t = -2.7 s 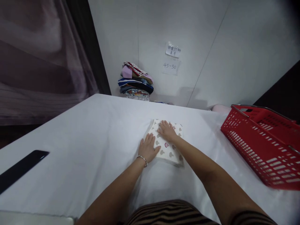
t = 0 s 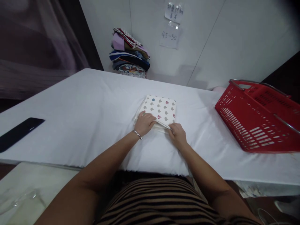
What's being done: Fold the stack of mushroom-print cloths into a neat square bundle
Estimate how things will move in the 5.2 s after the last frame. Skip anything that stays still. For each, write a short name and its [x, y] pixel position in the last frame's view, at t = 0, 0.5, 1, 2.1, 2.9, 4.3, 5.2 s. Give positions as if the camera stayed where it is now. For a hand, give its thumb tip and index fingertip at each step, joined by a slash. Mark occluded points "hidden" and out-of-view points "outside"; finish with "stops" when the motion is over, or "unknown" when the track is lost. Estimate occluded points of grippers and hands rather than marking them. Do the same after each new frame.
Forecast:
left hand: [155, 121]/[156, 120] [165, 130]/[167, 128] [166, 130]/[169, 127] [168, 127]/[168, 126] [166, 129]/[167, 129] [164, 135]/[167, 134] [164, 136]/[165, 136]
right hand: [169, 129]/[167, 127] [170, 129]/[168, 126] [174, 130]/[172, 124] [175, 129]/[172, 124] [171, 99]/[172, 100] [168, 100]/[168, 101] [169, 99]/[172, 106]

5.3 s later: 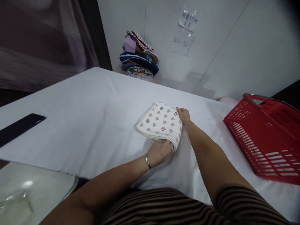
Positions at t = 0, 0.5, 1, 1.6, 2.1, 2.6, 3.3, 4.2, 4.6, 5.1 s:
left hand: [168, 149]/[170, 148] [166, 152]/[168, 151] [168, 152]/[170, 151] [166, 156]/[170, 152] [163, 159]/[167, 152] [160, 155]/[165, 149] [154, 142]/[152, 140] [156, 142]/[156, 143] [157, 139]/[156, 141] [158, 136]/[155, 140]
right hand: [177, 108]/[179, 114] [178, 110]/[177, 111] [171, 122]/[171, 116] [161, 137]/[158, 132] [156, 144]/[156, 135] [159, 137]/[157, 131] [158, 137]/[157, 134] [160, 134]/[158, 130] [160, 134]/[156, 127] [159, 134]/[157, 134]

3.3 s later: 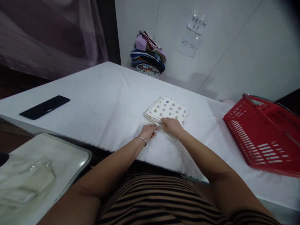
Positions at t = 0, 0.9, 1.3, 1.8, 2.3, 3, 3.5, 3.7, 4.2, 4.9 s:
right hand: [163, 124]/[163, 122] [166, 121]/[163, 119] [166, 121]/[162, 116] [165, 121]/[163, 121] [165, 122]/[163, 120] [163, 126]/[161, 124] [162, 126]/[161, 126] [162, 126]/[160, 125] [167, 113]/[167, 108] [171, 111]/[172, 108]

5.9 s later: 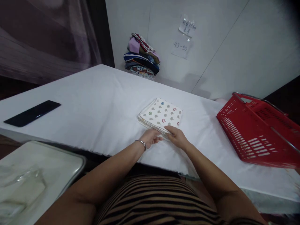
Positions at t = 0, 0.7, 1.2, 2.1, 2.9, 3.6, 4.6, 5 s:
left hand: [162, 132]/[162, 130] [169, 134]/[167, 133] [167, 133]/[166, 133] [168, 135]/[166, 135] [169, 136]/[167, 136] [169, 136]/[167, 136] [166, 132]/[166, 135] [166, 132]/[166, 135]
right hand: [168, 134]/[163, 128] [167, 126]/[164, 123] [170, 121]/[168, 118] [174, 107]/[175, 108] [171, 115]/[168, 114] [171, 134]/[168, 132] [170, 133]/[167, 133] [167, 139]/[165, 132]

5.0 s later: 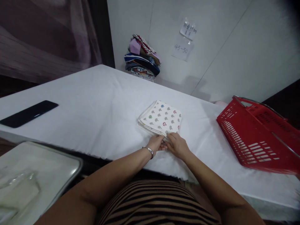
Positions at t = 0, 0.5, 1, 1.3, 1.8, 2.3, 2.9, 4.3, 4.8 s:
left hand: [166, 135]/[166, 139] [158, 131]/[158, 131] [143, 122]/[144, 123] [139, 124]/[139, 123] [140, 118]/[138, 116] [146, 122]/[148, 120] [147, 115]/[143, 115] [151, 108]/[148, 111] [152, 107]/[150, 110]
right hand: [167, 142]/[165, 135] [167, 142]/[164, 135] [167, 142]/[162, 136] [167, 143]/[162, 136] [166, 143]/[162, 136] [166, 144]/[162, 136] [165, 139]/[162, 130] [179, 126]/[180, 124] [177, 122]/[180, 120]

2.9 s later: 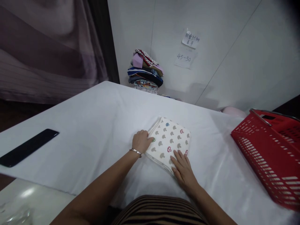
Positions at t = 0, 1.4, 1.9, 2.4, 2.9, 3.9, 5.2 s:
folded white mushroom-print cloth: [169, 142] [168, 146] [167, 145] [167, 145] [170, 143] [172, 142] [172, 148]
left hand: [152, 138]/[148, 138] [156, 129]/[153, 131] [157, 127]/[155, 130] [160, 126]/[155, 124] [161, 124]/[158, 126] [154, 141]/[149, 140] [156, 141]/[154, 140]
right hand: [173, 168]/[170, 157] [189, 152]/[190, 146] [186, 145]/[190, 140] [186, 141]/[191, 138] [187, 135]/[194, 132] [187, 153]/[193, 146] [165, 123]/[164, 118]

